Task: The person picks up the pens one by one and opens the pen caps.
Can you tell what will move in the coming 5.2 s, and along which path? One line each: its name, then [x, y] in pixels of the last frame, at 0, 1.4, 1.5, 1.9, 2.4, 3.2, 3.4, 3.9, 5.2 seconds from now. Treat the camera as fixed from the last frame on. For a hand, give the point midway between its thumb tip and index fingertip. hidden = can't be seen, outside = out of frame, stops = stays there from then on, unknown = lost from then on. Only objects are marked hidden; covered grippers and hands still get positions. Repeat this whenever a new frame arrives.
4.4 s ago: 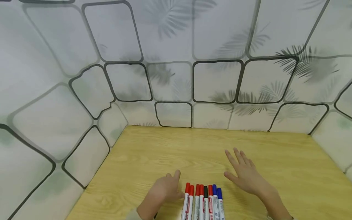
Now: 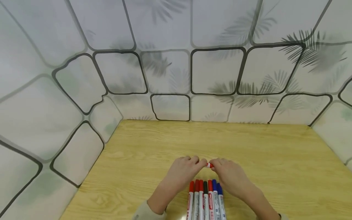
white marker with red end: [208, 165] [202, 169] [203, 169] [203, 170] [171, 144] [149, 132] [148, 132] [144, 129] [145, 134]
red marker cap: [212, 166] [211, 169] [213, 169] [213, 169] [229, 156] [252, 150] [253, 150] [258, 151] [265, 152]
left hand: [199, 166] [196, 170] [196, 169] [194, 170] [164, 146] [147, 135] stops
right hand: [211, 167] [211, 172] [212, 172] [211, 174] [229, 158] [245, 151] [245, 151] [251, 151] [258, 152]

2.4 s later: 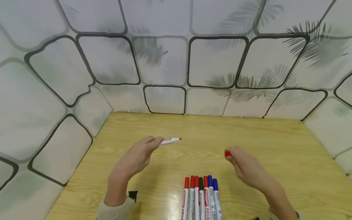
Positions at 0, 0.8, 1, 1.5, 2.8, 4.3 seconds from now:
white marker with red end: [167, 142] [142, 130] [142, 129] [137, 126] [139, 130] [136, 129]
red marker cap: [228, 154] [251, 148] [251, 148] [256, 149] [262, 149] [264, 149]
left hand: [159, 144] [140, 132] [139, 132] [136, 130] [137, 129] [133, 132]
right hand: [228, 157] [244, 149] [244, 149] [248, 149] [256, 149] [258, 150]

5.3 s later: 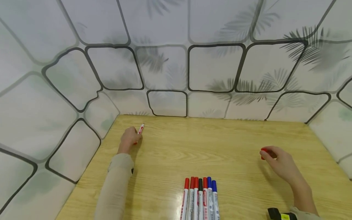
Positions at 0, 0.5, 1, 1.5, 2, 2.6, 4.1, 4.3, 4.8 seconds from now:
red marker cap: [265, 152] [264, 153] [263, 151] [268, 146] [269, 139] [269, 138] [268, 138] stops
left hand: [139, 136] [139, 136] [136, 126] [140, 131] [147, 137] [148, 138] [152, 143] [153, 143] [161, 148]
right hand: [260, 151] [260, 152] [260, 150] [264, 147] [267, 143] [268, 141] [269, 144] [270, 143] [248, 143]

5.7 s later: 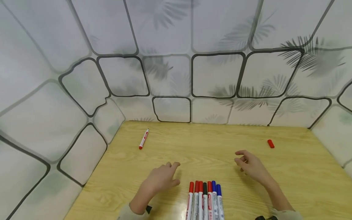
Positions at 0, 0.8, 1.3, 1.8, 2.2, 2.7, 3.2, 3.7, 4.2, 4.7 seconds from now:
white marker with red end: [190, 205] [190, 205] [190, 205] [187, 208] [169, 208] [184, 183] [173, 176] [193, 170] [195, 169] [203, 172]
red marker cap: [191, 187] [191, 187] [191, 187] [191, 189] [189, 185] [187, 180] [192, 174] [211, 172] [213, 171] [216, 170]
left hand: [180, 173] [189, 183] [191, 183] [192, 186] [186, 182] [183, 179] [188, 173] [205, 174] [207, 173] [203, 174]
right hand: [234, 156] [236, 155] [233, 158] [232, 159] [233, 159] [232, 158] [222, 165] [214, 169] [209, 172] [213, 171]

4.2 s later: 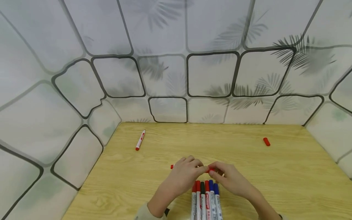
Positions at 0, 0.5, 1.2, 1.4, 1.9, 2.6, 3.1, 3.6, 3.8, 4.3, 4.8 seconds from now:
white marker with red end: [193, 168] [200, 171] [204, 175] [203, 176] [203, 179] [205, 182] [207, 186] [185, 164] [181, 162] [175, 155] [159, 138]
red marker cap: [211, 169] [213, 169] [213, 175] [213, 176] [212, 179] [213, 182] [218, 184] [254, 166] [268, 158] [267, 163] [268, 163]
left hand: [205, 172] [200, 172] [200, 175] [199, 176] [199, 178] [199, 186] [201, 190] [182, 169] [180, 166] [174, 159] [160, 142]
right hand: [207, 171] [210, 170] [205, 175] [205, 176] [204, 179] [209, 183] [215, 187] unknown

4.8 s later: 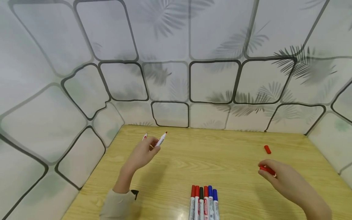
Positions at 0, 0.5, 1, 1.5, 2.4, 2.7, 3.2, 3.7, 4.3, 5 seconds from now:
white marker with red end: [160, 141] [145, 132] [137, 135] [138, 137] [140, 138] [140, 139] stops
red marker cap: [267, 170] [266, 170] [267, 170] [267, 170] [266, 170] [266, 170] [268, 168] [275, 151] [275, 145] [272, 146]
left hand: [161, 145] [147, 136] [137, 138] [137, 140] [139, 139] [139, 138] [139, 138] [138, 138] [156, 155] [161, 159]
right hand: [256, 171] [256, 171] [256, 170] [257, 170] [257, 170] [257, 170] [258, 168] [273, 152] [274, 146] [272, 147]

